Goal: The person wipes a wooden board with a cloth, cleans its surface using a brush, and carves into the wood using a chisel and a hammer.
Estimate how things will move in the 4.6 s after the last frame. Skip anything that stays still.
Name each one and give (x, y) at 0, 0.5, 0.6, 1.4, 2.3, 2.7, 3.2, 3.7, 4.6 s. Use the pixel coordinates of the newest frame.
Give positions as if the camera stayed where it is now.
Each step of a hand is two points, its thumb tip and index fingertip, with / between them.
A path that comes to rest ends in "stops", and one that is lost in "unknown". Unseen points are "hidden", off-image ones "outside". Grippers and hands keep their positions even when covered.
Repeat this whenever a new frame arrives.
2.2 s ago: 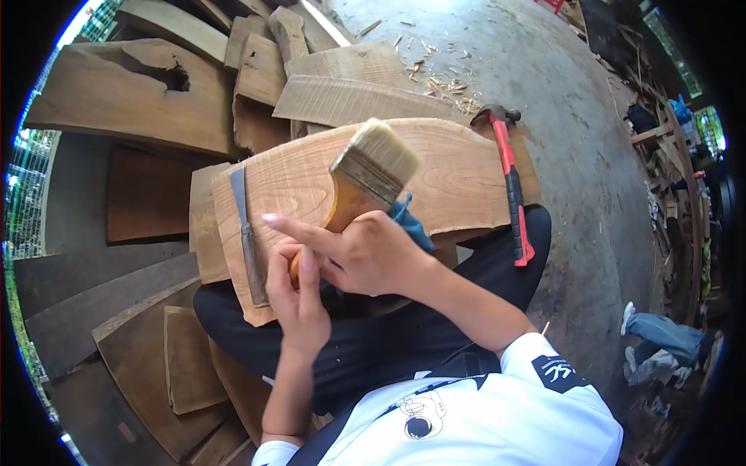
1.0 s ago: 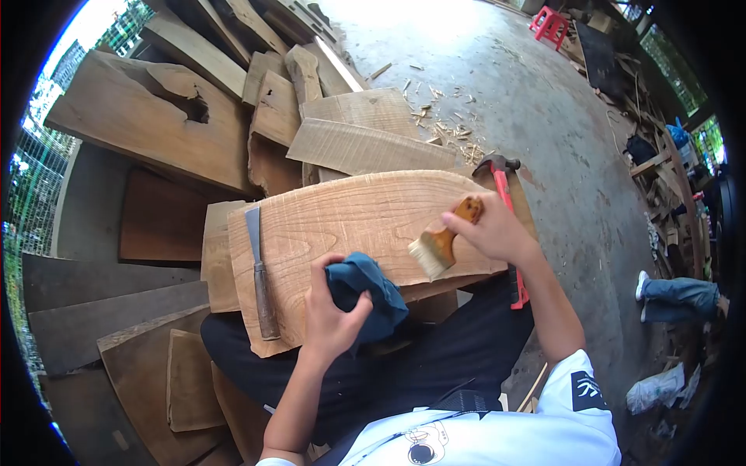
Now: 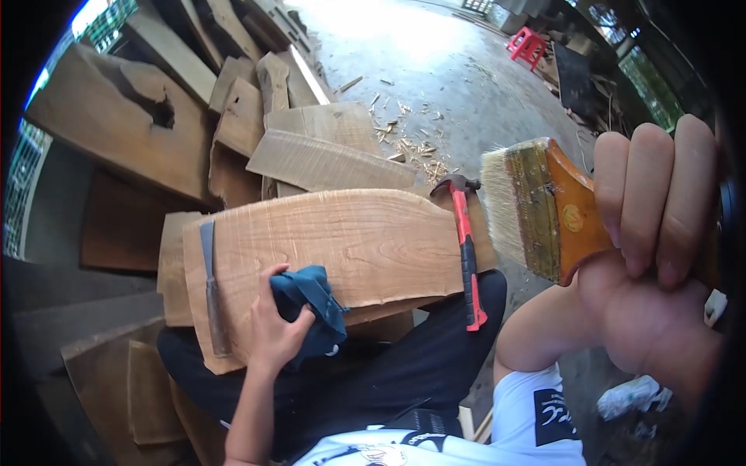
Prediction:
paintbrush with orange wooden handle: (571, 216) (570, 216) (526, 224) (393, 256) (388, 227) (375, 233) (370, 226) (365, 220) (375, 221)
right hand: (674, 367)/(672, 197) (688, 375)/(661, 130) (654, 230)/(569, 156) (380, 241)/(398, 252) (378, 199)/(383, 210) (370, 209)/(372, 222) (361, 204)/(374, 208) (342, 222)/(354, 222) (355, 222)/(366, 223)

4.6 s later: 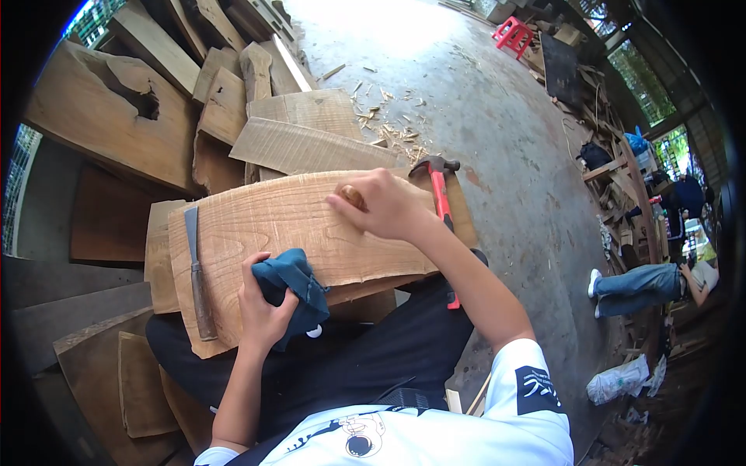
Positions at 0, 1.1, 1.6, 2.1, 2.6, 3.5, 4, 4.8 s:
paintbrush with orange wooden handle: (352, 199) (343, 203) (341, 192) (339, 181) (347, 195) (254, 173) (261, 212) (261, 223)
blue cloth: (291, 292) (292, 293) (352, 323) (355, 326) hidden hidden hidden hidden
left hand: (293, 285)/(268, 253) (294, 292)/(269, 261) (342, 350)/(348, 323) (345, 352)/(354, 324) (327, 314)/(318, 295) (261, 170)/(269, 160) (259, 189)/(265, 182) (267, 224)/(276, 217)
right hand: (333, 200)/(343, 202) (334, 175)/(354, 191) (341, 167)/(355, 177) (324, 179)/(344, 187) (326, 187)/(346, 202) (318, 244)/(331, 207) (330, 234)/(333, 217) (328, 238)/(330, 227)

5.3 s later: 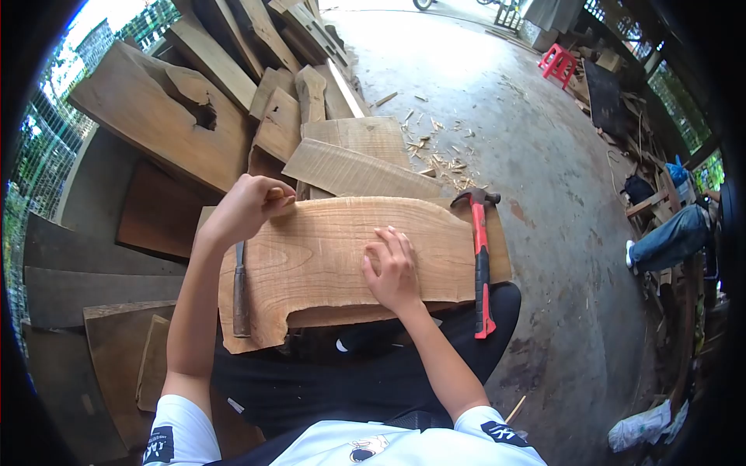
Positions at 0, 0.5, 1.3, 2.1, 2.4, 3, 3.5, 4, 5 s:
paintbrush with orange wooden handle: (280, 206) (273, 218) (287, 233) (298, 227) (318, 285) (324, 273) (338, 251) (328, 253) (314, 278)
left hand: (287, 203)/(291, 194) (274, 223)/(279, 213) (291, 224)/(295, 223) (313, 242)/(310, 241) (360, 299)/(351, 264) unknown
right hand: (367, 259)/(371, 249) (367, 260)/(371, 250) (367, 258)/(371, 249) (358, 266)/(369, 235) (330, 281)/(336, 247) (390, 245)/(378, 240) (392, 239)/(385, 241) (375, 241)/(368, 247) (341, 271)/(335, 259)

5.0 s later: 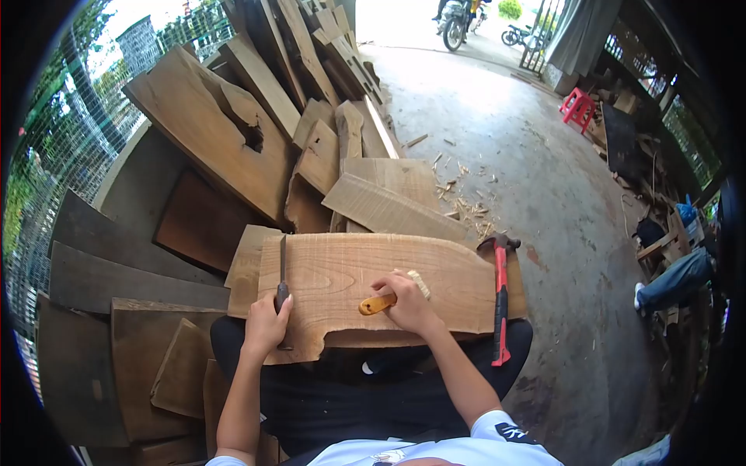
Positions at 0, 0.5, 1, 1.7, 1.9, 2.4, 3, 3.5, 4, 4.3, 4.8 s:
paintbrush with orange wooden handle: (390, 297) (466, 276) (542, 256) (521, 263) (521, 259) (509, 281) stops
chisel with wooden handle: (282, 290) (377, 302) (378, 310) (414, 279) (416, 300) (402, 292) (424, 276) (423, 280) (423, 280) (422, 280) (413, 278)
red and black claw hammer: (501, 297) (501, 297) (501, 297) (501, 297) (501, 297) (501, 298) (502, 298) (530, 320) (509, 361) (514, 358) (491, 367)
left hand: (290, 298)/(278, 302) (393, 319)/(401, 303) (382, 322)/(391, 297) (423, 298)/(420, 285) (429, 313)/(422, 302) (421, 303)/(407, 291) (445, 289)/(439, 278) (450, 294)/(437, 277) (452, 293)/(438, 277) (451, 294)/(439, 277) (445, 292)/(430, 275)
right hand: (381, 299)/(377, 288) (454, 261)/(443, 270) (532, 243)/(528, 258) (511, 271)/(523, 261) (513, 269)/(528, 254) (499, 267)/(509, 271) (493, 257)/(503, 268) (541, 276)/(521, 276) (531, 324)/(510, 329) (539, 319)/(520, 323) (505, 324)/(486, 331)

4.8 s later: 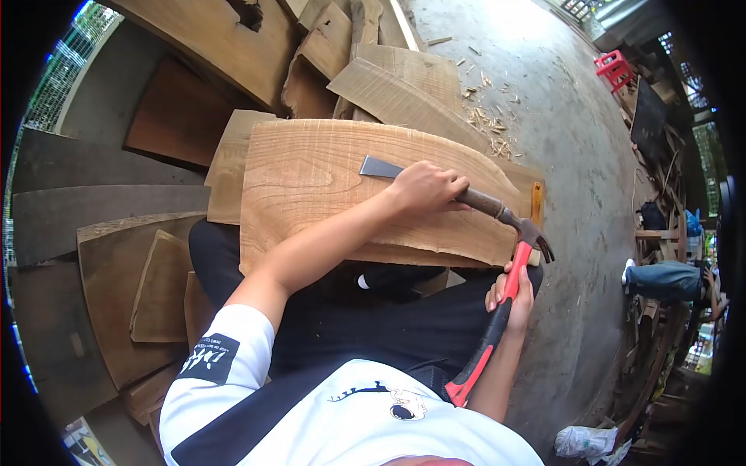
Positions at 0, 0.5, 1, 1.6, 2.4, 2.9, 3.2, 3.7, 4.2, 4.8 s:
chisel with wooden handle: (434, 186) (430, 182) (431, 180) (431, 179) (429, 176) (426, 176) (423, 176) (421, 175) stops
red and black claw hammer: (504, 309) (504, 302) (493, 289) (506, 282) (504, 280) (501, 281) (500, 280) (493, 272) stops
left hand: (469, 211)/(453, 186) (466, 207)/(449, 183) (468, 201)/(449, 181) (468, 197)/(450, 177) (464, 195)/(446, 175) (465, 196)/(445, 177) (462, 192)/(439, 174) (461, 194)/(439, 173) (461, 193)/(440, 174) (456, 188)/(443, 164)
right hand: (527, 265)/(505, 267) (529, 265)/(508, 264) (523, 253)/(502, 253) (535, 245)/(514, 247) (531, 239)/(508, 239) (533, 245)/(510, 242) (527, 242)/(503, 240) (521, 236)/(498, 233) (524, 238)/(500, 235) (518, 236)/(492, 239)

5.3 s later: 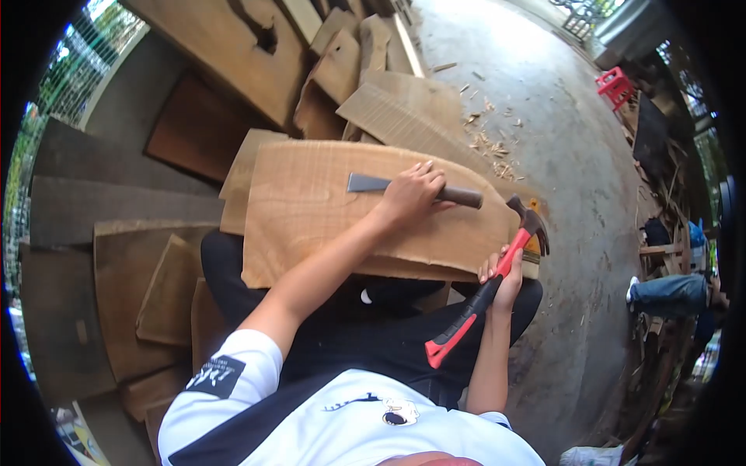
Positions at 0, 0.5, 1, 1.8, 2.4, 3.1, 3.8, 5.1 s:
left hand: (450, 207)/(439, 181) (451, 206)/(434, 180) (449, 203)/(433, 180) (449, 205)/(433, 179) (449, 202)/(432, 174) (446, 201)/(429, 176) (445, 197)/(428, 175) (442, 197)/(423, 178)
right hand: (524, 249)/(502, 249) (511, 247)/(492, 249) (512, 247)/(490, 251) (511, 243)/(489, 247) (510, 240)/(490, 244) (507, 235)/(486, 239) stops

